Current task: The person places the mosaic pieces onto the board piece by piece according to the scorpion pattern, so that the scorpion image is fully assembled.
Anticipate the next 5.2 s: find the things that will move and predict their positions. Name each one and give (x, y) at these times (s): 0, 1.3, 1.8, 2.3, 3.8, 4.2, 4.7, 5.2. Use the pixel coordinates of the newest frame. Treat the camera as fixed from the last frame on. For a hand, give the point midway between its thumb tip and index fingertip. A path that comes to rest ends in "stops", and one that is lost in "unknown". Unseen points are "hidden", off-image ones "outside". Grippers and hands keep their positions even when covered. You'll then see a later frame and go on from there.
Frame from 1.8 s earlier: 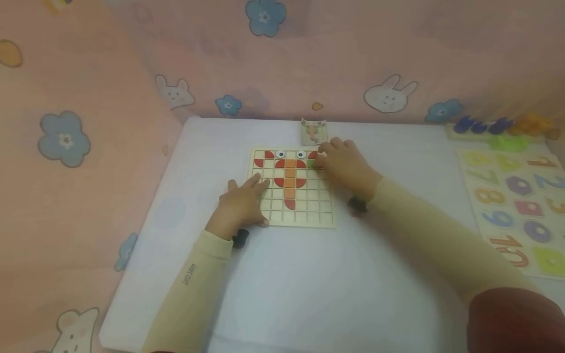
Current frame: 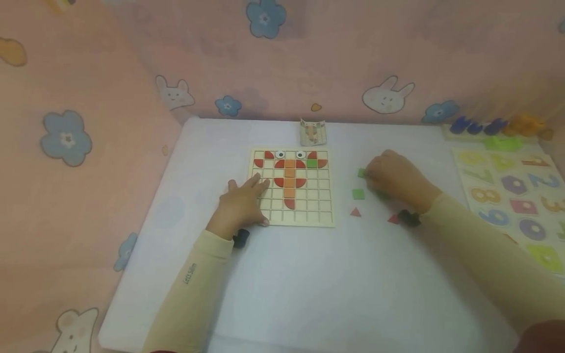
green square mosaic tile: (362, 174) (267, 164) stops
green square mosaic tile: (358, 194) hidden hidden hidden (277, 173) stops
right hand: (378, 181) (283, 167) (294, 157) unknown

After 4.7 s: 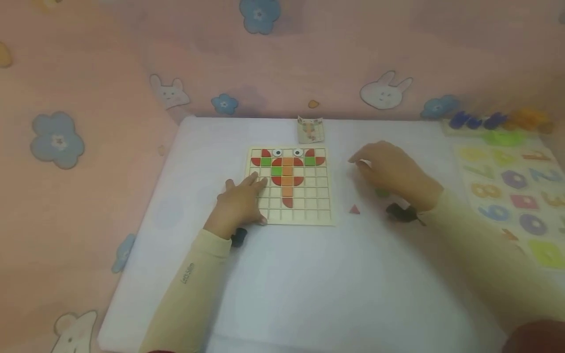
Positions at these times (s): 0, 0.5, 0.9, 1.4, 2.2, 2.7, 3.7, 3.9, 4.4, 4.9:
green square mosaic tile: (382, 192) (382, 191) (382, 191) (313, 170) (298, 171) stops
red triangle mosaic tile: (355, 210) (355, 210) (355, 210) hidden hidden (354, 210) (323, 205) (300, 204) stops
right hand: (361, 165) (396, 196) (396, 195) (327, 176) (318, 167) (362, 206) (333, 208) (311, 206) (316, 202) (387, 210)

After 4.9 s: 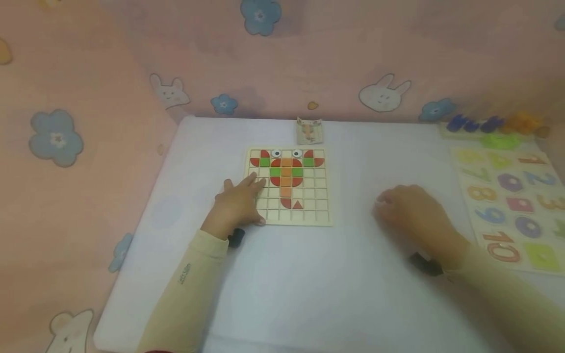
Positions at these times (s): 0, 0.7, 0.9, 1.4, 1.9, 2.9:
red triangle mosaic tile: hidden (383, 213) (384, 214) (383, 213) (320, 212) hidden
right hand: (385, 212) (389, 214) (391, 216) (390, 216) (332, 217) unknown

